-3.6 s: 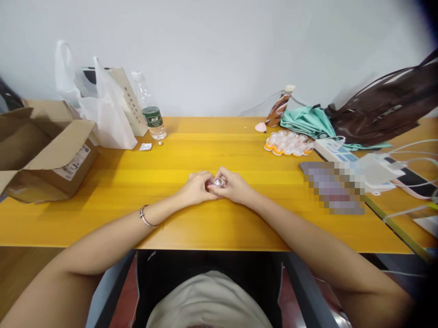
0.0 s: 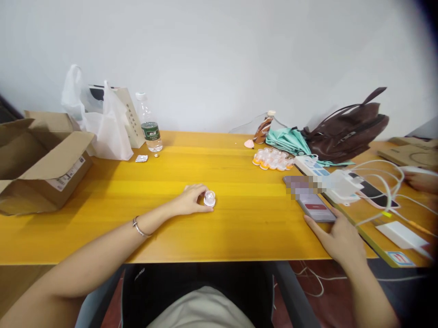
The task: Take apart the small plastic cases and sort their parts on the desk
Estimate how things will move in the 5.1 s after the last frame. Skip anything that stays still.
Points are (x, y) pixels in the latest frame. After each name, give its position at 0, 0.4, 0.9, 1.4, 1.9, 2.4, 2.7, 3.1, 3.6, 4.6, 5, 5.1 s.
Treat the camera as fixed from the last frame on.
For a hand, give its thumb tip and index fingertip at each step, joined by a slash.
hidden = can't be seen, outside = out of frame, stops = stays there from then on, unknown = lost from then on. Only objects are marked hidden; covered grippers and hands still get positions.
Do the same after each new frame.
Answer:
clear plastic dome cover: (210, 197) (211, 198) (209, 197) (209, 195) (209, 195) (208, 196) (208, 195) (217, 180) (237, 157) (234, 149) stops
left hand: (214, 210)/(209, 199) (213, 210)/(209, 199) (214, 210)/(209, 199) (213, 207)/(209, 196) (211, 206)/(209, 195) (211, 206)/(208, 196) (210, 206)/(208, 196) (213, 206)/(207, 196) (214, 207)/(209, 197) (211, 198)/(214, 192) (214, 200)/(213, 194) (214, 199)/(212, 195)
right hand: (307, 215)/(332, 207) (308, 214)/(332, 208) (268, 204)/(275, 191) (207, 200)/(207, 185) (207, 202)/(207, 188) (208, 202)/(207, 189) (206, 203)/(207, 189) (216, 181)/(218, 172) (236, 160)/(238, 153) (221, 182)/(216, 180) (210, 193)/(209, 189) (211, 193)/(208, 190)

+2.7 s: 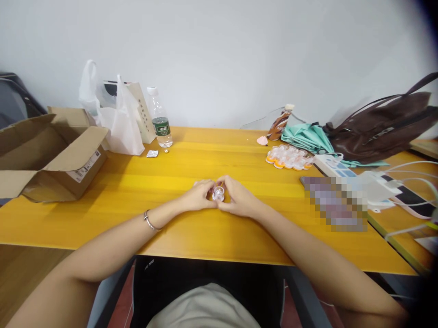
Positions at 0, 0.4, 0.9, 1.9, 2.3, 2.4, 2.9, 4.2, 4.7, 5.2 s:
clear plastic dome cover: (218, 192) (228, 177) (249, 154) (247, 145) stops
small white patterned plastic figure: hidden (218, 193) (219, 192) (220, 187) (220, 188) (220, 189) (221, 189) (214, 168) (215, 174) (216, 177)
left hand: (219, 203)/(217, 193) (223, 204)/(217, 194) (223, 205)/(218, 194) (220, 195)/(223, 190) (224, 197)/(222, 192) (224, 197)/(222, 193) (223, 197)/(222, 195) (214, 175)/(221, 172) (217, 180)/(218, 172) (213, 181)/(219, 171)
right hand: (215, 201)/(216, 187) (226, 179)/(229, 169) (248, 157)/(250, 150) (231, 179)/(226, 177) (220, 190)/(218, 187) (220, 190)/(218, 188) (223, 190)/(217, 189) (216, 171)/(222, 165) (218, 177)/(222, 175) (217, 178)/(218, 174)

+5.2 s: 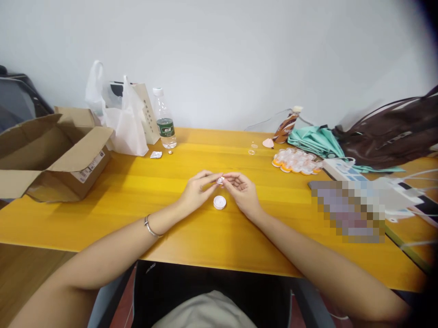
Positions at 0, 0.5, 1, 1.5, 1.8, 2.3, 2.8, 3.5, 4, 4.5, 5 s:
small white patterned plastic figure: (221, 180) (222, 181) (223, 186) (225, 185) (224, 189) (220, 185) (222, 185) (216, 180) (217, 182) (220, 185) (221, 187)
left hand: (218, 184)/(224, 175) (219, 186)/(227, 176) (221, 183)/(223, 184) (221, 184)/(222, 186) (221, 186)/(222, 195) (220, 184)/(219, 194) (222, 191)/(228, 182) (216, 184)/(221, 175) (218, 182)/(220, 170) (223, 187)/(220, 188) (223, 188)/(221, 189)
right hand: (223, 182)/(224, 177) (224, 183)/(224, 179) (223, 187)/(224, 183) (223, 186)/(225, 184) (224, 185)/(229, 189) (222, 184)/(223, 182) (223, 184)/(226, 183) (243, 168)/(246, 167) (237, 168)/(234, 169) (221, 184)/(223, 185) (224, 179)/(226, 188)

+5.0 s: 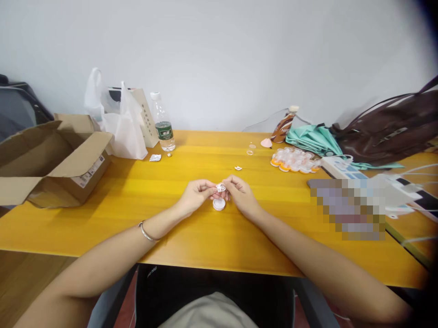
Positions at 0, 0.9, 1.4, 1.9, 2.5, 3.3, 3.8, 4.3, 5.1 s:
small white patterned plastic piece: (222, 188) (220, 185) (229, 178) (238, 172) stops
small white patterned plastic figure: (219, 188) (218, 184) (214, 183) (215, 184) (244, 162) (262, 170) stops
round white plastic cap: (219, 203) (219, 203) (219, 203) (219, 203) (219, 203) (219, 203) (219, 201) (218, 197) (211, 159)
left hand: (221, 189)/(219, 190) (219, 185)/(217, 186) (215, 183)/(214, 183) (216, 184)/(214, 184) (216, 182)/(215, 183) (218, 191)/(218, 189) (222, 211)/(218, 202) (221, 202)/(219, 198) (211, 163)/(210, 155)
right hand: (222, 180)/(224, 188) (220, 182)/(223, 184) (229, 176)/(233, 177) (237, 166)/(241, 169) (243, 164)/(243, 168) (257, 160)/(261, 170) (219, 213)/(222, 200) (221, 208)/(222, 199) (224, 207)/(222, 198)

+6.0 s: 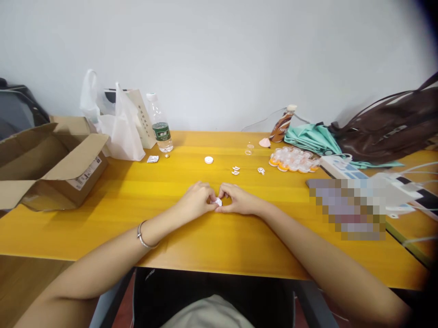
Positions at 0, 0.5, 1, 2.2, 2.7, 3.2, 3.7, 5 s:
left hand: (220, 206)/(215, 204) (217, 206)/(215, 205) (200, 189)/(198, 191) (218, 200)/(220, 200) (217, 198)/(217, 200) (216, 202)/(216, 201) (207, 191)/(205, 192) (218, 199)/(214, 199)

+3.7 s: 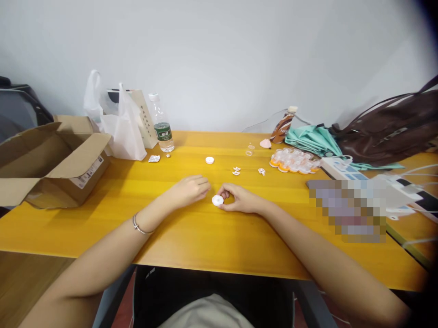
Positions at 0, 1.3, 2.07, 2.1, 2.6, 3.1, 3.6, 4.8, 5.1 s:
round white plastic case base: (218, 200) (220, 200) (218, 199) (217, 199) (218, 199) (221, 193) (197, 166) (195, 162) (198, 156)
left hand: (208, 191)/(206, 192) (218, 199)/(215, 199) (212, 194)/(209, 193) (208, 191)/(205, 191) (179, 178)/(180, 180) (214, 195)/(219, 192) (197, 169)/(195, 171) (200, 173)/(200, 164) (203, 166)/(203, 157)
right hand: (221, 205)/(219, 199) (221, 204)/(221, 199) (222, 205)/(219, 198) (222, 205)/(219, 198) (222, 205)/(218, 197) (221, 199)/(221, 192) (221, 190)/(220, 185) (222, 191)/(220, 191) (222, 191)/(220, 191)

